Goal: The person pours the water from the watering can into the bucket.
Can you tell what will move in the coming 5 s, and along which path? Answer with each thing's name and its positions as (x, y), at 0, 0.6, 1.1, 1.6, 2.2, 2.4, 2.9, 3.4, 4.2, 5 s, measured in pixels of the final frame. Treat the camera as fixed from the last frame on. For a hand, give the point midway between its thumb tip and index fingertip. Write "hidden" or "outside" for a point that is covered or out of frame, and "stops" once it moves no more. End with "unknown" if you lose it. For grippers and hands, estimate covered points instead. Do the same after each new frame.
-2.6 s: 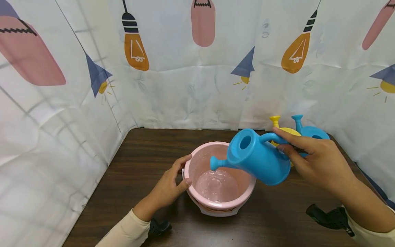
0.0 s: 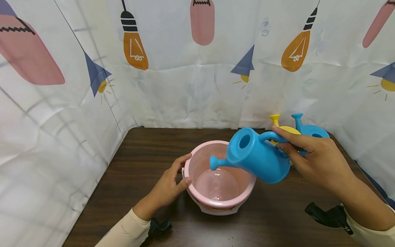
blue plastic watering can: (259, 156) (259, 156) (257, 157) (256, 157) (254, 157) (253, 157) (250, 157) stops
right hand: (274, 140) (273, 140) (270, 139) (266, 139) (260, 140) (255, 140) (248, 140) (242, 139) (239, 138) (238, 138)

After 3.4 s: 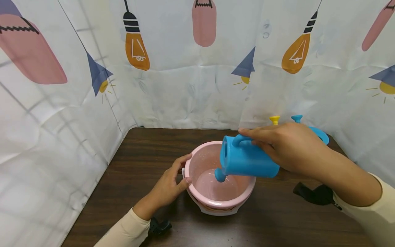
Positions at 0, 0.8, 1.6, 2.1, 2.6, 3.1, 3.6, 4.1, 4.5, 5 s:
blue plastic watering can: (249, 158) (250, 158) (249, 158) (250, 157) (255, 157) (265, 157) (272, 159) (275, 160) (278, 153) (274, 140)
right hand: (243, 139) (239, 139) (239, 139) (240, 139) (255, 139) (281, 143) (301, 152) (306, 161) (306, 159) (293, 152)

